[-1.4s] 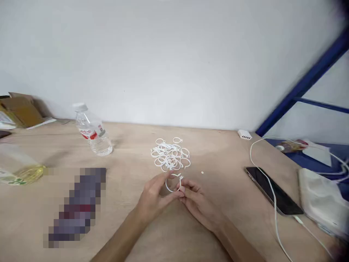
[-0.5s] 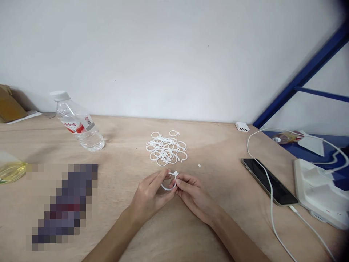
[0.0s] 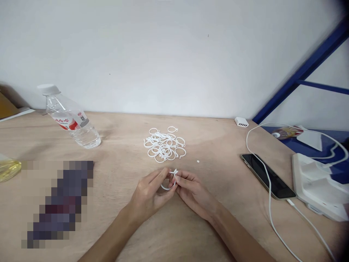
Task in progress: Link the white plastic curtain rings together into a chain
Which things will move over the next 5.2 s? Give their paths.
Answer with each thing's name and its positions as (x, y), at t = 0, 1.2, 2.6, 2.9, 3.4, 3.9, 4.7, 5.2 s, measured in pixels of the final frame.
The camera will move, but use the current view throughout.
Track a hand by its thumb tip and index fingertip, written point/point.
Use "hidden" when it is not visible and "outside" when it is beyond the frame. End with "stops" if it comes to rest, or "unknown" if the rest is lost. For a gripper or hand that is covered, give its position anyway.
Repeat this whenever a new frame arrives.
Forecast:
white plastic curtain ring: (168, 180) (166, 182) (177, 215) stops
white plastic curtain ring: hidden hidden (182, 164) (171, 179) (165, 170) (168, 173) (167, 176) (178, 199)
left hand: (173, 183)/(175, 169) (171, 182)/(176, 173) (171, 179)/(176, 176) (180, 191)/(175, 162) (173, 177)/(170, 162) (176, 180)/(175, 171) (175, 183)/(175, 171) (176, 185)/(179, 191)
right hand: (175, 176)/(175, 184) (177, 175)/(173, 168) (182, 168)/(179, 161) (181, 166)/(177, 163) (180, 170)/(175, 165) (179, 170)/(171, 165) (182, 167)/(175, 164) (179, 166)/(172, 155)

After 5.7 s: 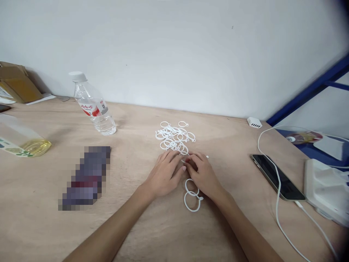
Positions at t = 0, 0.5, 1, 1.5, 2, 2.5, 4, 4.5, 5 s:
white plastic curtain ring: (184, 159) (185, 159) (182, 163) (183, 165) (183, 167) (183, 167) (179, 180) stops
white plastic curtain ring: hidden hidden hidden hidden hidden hidden (192, 157) (184, 155) (180, 160)
left hand: (184, 167)/(188, 158) (188, 173)/(184, 150) (185, 170)/(185, 156) (186, 172)/(189, 161) (186, 173)/(188, 166) (186, 175)/(187, 171) (183, 165)/(183, 154) (187, 168)/(182, 148) (181, 167)/(185, 151)
right hand: (188, 162)/(184, 162) (191, 160)/(188, 162) (195, 158)/(189, 159) (191, 162)/(186, 159) (191, 163)/(186, 162) (192, 161)/(187, 161) (197, 160)/(193, 161) (191, 158)/(188, 160) (191, 158)/(186, 153)

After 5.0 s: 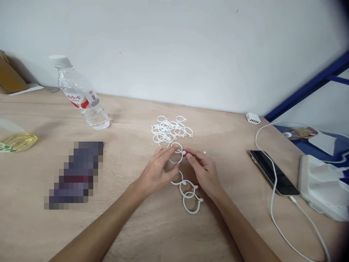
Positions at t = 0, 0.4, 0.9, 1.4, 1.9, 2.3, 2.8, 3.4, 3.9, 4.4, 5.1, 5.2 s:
white plastic curtain ring: (176, 156) (178, 157) (175, 156) (173, 158) (171, 185) stops
white plastic curtain ring: (176, 148) (176, 148) (176, 148) (176, 148) (177, 151) (177, 151) (174, 159) (174, 162) (179, 163) (174, 161) stops
left hand: (177, 163)/(182, 147) (177, 164)/(182, 150) (177, 163)/(181, 151) (175, 165)/(180, 152) (177, 162)/(179, 170) (182, 161)/(173, 142) (180, 163)/(179, 157) (179, 164)/(175, 167) (171, 152)/(172, 146) (166, 154)/(167, 155) (165, 148)/(166, 151) (164, 146)/(164, 148)
right hand: (187, 154)/(182, 149) (187, 155)/(183, 153) (185, 154)/(182, 153) (187, 151)/(182, 150) (181, 156)/(177, 156) (180, 155)/(179, 156) (189, 151)/(182, 152) (184, 155)/(178, 158) (186, 155)/(182, 158) (182, 160)/(180, 162) (182, 156)/(175, 148) (179, 157)/(171, 148)

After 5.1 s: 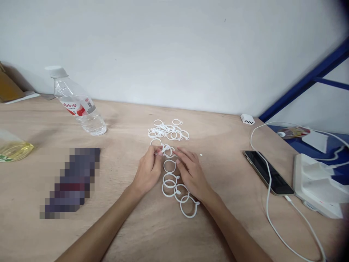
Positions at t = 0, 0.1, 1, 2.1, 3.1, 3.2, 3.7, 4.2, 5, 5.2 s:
white plastic curtain ring: (168, 151) (167, 152) (168, 154) (169, 156) (170, 161) (171, 163) (173, 181) stops
white plastic curtain ring: (156, 144) (156, 144) (156, 143) (156, 143) (156, 143) (156, 143) (158, 149) (159, 153) (170, 160) (169, 161)
left hand: (161, 152)/(163, 155) (160, 150)/(161, 152) (164, 157)/(168, 163) (169, 161)/(175, 160) (172, 165)/(174, 156) (168, 159)/(171, 154) (156, 155)/(159, 153) (157, 155)/(162, 154) (174, 167)/(171, 150) (173, 166)/(173, 152)
right hand: (178, 160)/(171, 151) (175, 161)/(167, 152) (174, 159)/(173, 148) (182, 162)/(173, 157) (180, 159)/(176, 159) (181, 161)/(175, 161) (181, 165)/(175, 164) (179, 165)/(175, 164) (180, 159)/(177, 157) (180, 159)/(176, 155)

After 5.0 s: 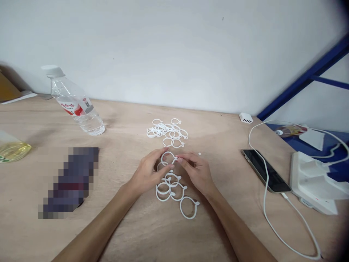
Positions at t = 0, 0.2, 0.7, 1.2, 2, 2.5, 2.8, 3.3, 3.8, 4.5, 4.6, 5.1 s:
white plastic curtain ring: (167, 142) (167, 142) (167, 142) (167, 142) (173, 156) (172, 166) (166, 159) (166, 159) (165, 172) hidden hidden hidden
white plastic curtain ring: (177, 143) (177, 143) (177, 143) (177, 143) (177, 143) (177, 143) (177, 143) (177, 143) (175, 146) (166, 159) (166, 158) (165, 156)
left hand: (172, 165)/(169, 149) (171, 165)/(172, 151) (172, 166)/(172, 158) (171, 165)/(171, 154) (161, 156)/(166, 145) (178, 175)/(177, 161) (173, 167)/(166, 155) (172, 164)/(167, 156) (171, 163)/(170, 167) (172, 164)/(172, 151) (170, 161)/(169, 151) (167, 158)/(167, 152)
right hand: (179, 158)/(175, 156) (178, 158)/(174, 154) (178, 159)/(173, 157) (180, 155)/(174, 153) (182, 161)/(176, 162) (181, 163)/(176, 167) (176, 161)/(170, 158) (175, 160)/(170, 160) (179, 155)/(172, 149) (172, 163)/(167, 160) (172, 162)/(169, 157) (173, 157)/(168, 156)

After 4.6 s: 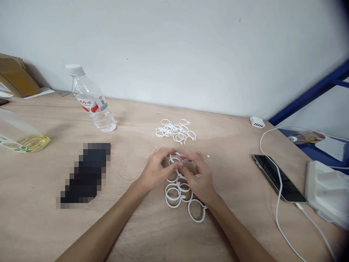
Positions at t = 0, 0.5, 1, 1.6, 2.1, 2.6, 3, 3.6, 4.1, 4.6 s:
white plastic curtain ring: hidden hidden hidden (186, 142) (176, 157) (173, 158) (173, 157) (175, 162) (175, 162) hidden
white plastic curtain ring: hidden hidden hidden (176, 141) (176, 141) (176, 141) (176, 141) (176, 146) (171, 152) (177, 154)
left hand: (180, 162)/(178, 151) (178, 159)/(177, 152) (180, 162)/(179, 153) (180, 160)/(179, 166) (182, 165)/(180, 146) (180, 164)/(180, 153) (179, 163)/(178, 149) (174, 153)/(176, 150) (167, 151)/(168, 160) (180, 159)/(179, 148)
right hand: (182, 163)/(180, 157) (184, 158)/(178, 157) (187, 149)/(184, 148) (190, 147)/(190, 144) (184, 160)/(182, 155) (183, 159)/(179, 155) (186, 154)/(181, 151) (181, 151)/(177, 152) (186, 154)/(186, 142) (185, 154)/(181, 150)

